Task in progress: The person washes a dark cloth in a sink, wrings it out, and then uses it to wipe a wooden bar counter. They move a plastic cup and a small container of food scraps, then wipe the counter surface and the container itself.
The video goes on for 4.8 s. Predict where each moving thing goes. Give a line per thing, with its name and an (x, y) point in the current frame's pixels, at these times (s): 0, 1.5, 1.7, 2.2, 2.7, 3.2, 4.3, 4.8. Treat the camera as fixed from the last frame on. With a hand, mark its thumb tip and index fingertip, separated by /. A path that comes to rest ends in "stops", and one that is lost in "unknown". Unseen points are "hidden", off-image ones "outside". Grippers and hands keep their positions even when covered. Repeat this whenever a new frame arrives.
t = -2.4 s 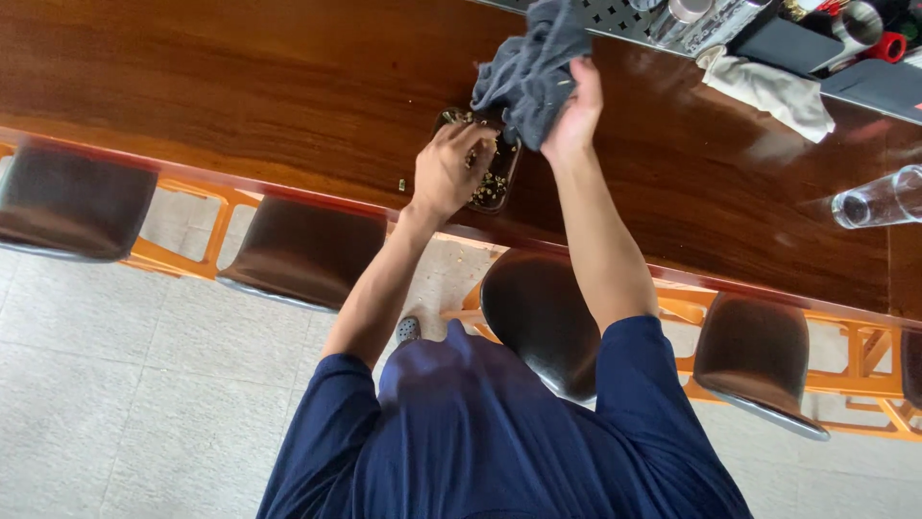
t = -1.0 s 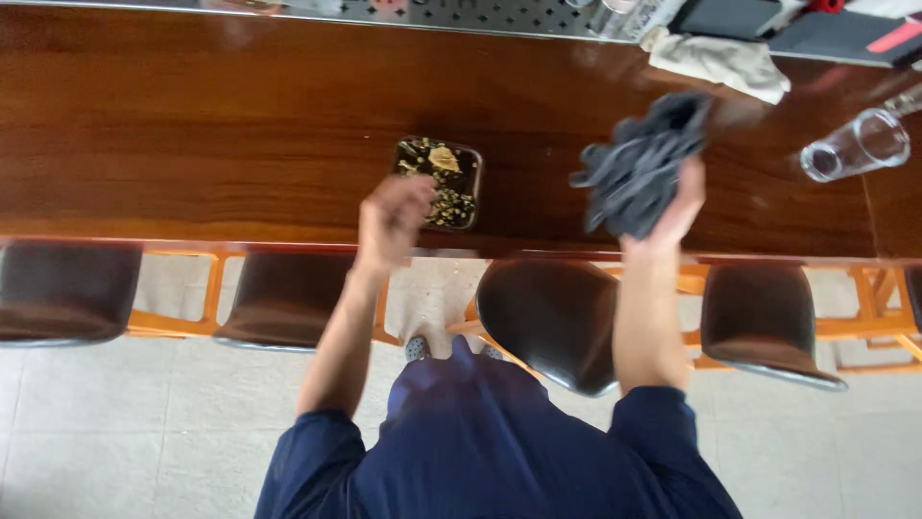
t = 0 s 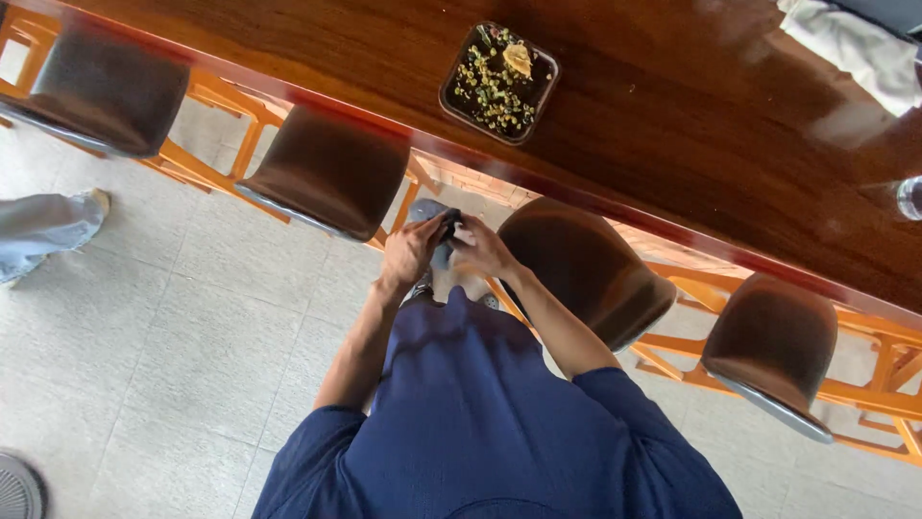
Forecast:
dark grey cloth: (438, 231) (473, 200) (463, 212) (477, 243) (474, 216) (508, 198) (495, 238) (745, 239)
dark bar stool with orange legs: (583, 271) (574, 341) (576, 352) (576, 334) stops
left hand: (444, 230)/(445, 213) (450, 189)/(455, 183) (469, 203)/(476, 196) (467, 228)/(478, 204) (441, 196)/(437, 183) (388, 189)/(421, 162) (435, 226)/(454, 205) (427, 74)/(424, 71)
right hand: (452, 240)/(453, 210) (601, 409)/(604, 416) (602, 389)/(625, 398) (492, 247)/(507, 219) (534, 254)/(531, 240) (570, 231)/(567, 219) (561, 241)/(517, 218) (755, 257)/(745, 217)

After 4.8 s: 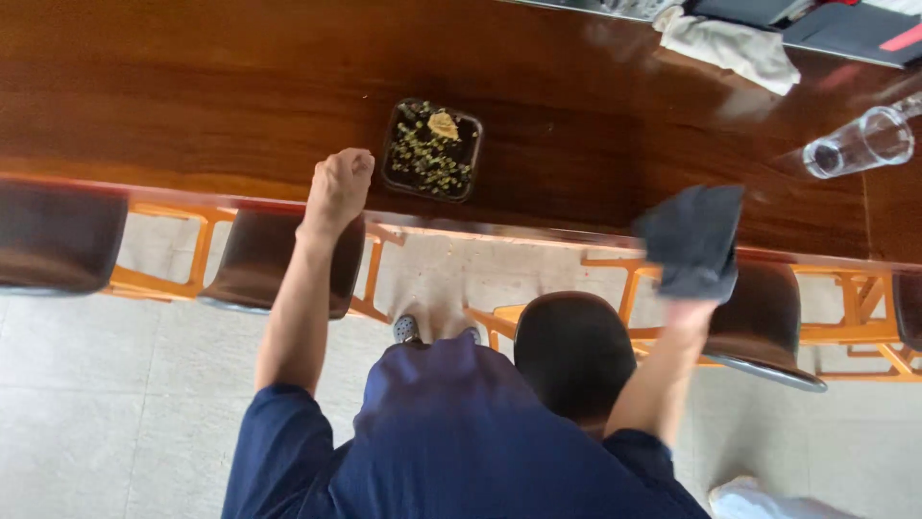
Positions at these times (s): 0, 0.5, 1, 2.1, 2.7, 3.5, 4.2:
dark grey cloth: (693, 239) (709, 167) (516, 150) (568, 133) (540, 160) (420, 202) (331, 119)
square container of food scraps: (432, 150) (431, 148) (402, 134) (321, 125) (321, 111) (300, 124) (217, 135)
left hand: (367, 156)/(362, 153) (381, 158)/(377, 158) (347, 148)/(358, 141) (270, 150)/(278, 136) (270, 138)/(279, 126) (247, 156)/(257, 143) (170, 177)/(173, 163)
right hand: (707, 254)/(687, 219) (675, 185)/(713, 135) (529, 176)/(537, 133) (560, 139)/(566, 140) (543, 175)/(546, 145) (450, 230)/(423, 185) (336, 157)/(312, 110)

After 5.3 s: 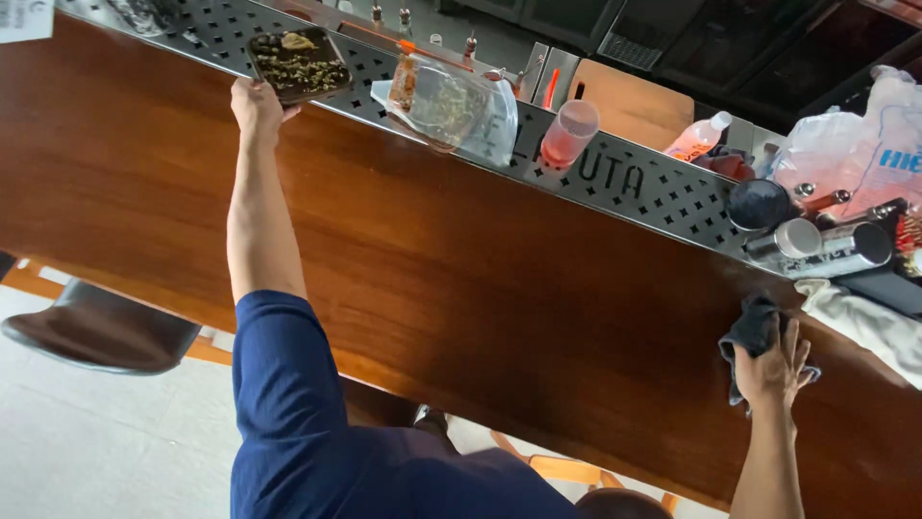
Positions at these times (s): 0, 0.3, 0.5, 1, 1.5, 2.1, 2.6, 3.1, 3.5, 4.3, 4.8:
dark grey cloth: (756, 343) (749, 333) (669, 316) (735, 390) (648, 296) (822, 422) (879, 392) (743, 296) (517, 392) (721, 439) (721, 448)
square container of food scraps: (298, 63) (320, 64) (345, 62) stops
white cloth: (867, 327) (867, 327) (867, 327) (867, 327) (867, 327) (867, 327) (907, 300) (355, 347) (362, 403) (252, 80) (280, 40)
left hand: (263, 85)/(263, 82) (273, 78)/(283, 89) (269, 83)/(276, 83) (605, 430)/(616, 377) (611, 458)/(625, 395) (802, 333)/(832, 316) (808, 287)/(828, 278) (324, 359)/(317, 342) (312, 449)/(319, 438) (229, 64)/(232, 65) (257, 46)/(268, 49)
right hand: (732, 333)/(773, 305) (724, 324)/(761, 297) (661, 312)/(678, 292) (733, 410)/(752, 383) (653, 310)/(679, 276) (803, 427)/(832, 400) (862, 383)/(920, 380) (728, 298)/(759, 271) (519, 420)/(510, 389) (735, 446)/(724, 425) (748, 468)/(755, 453)

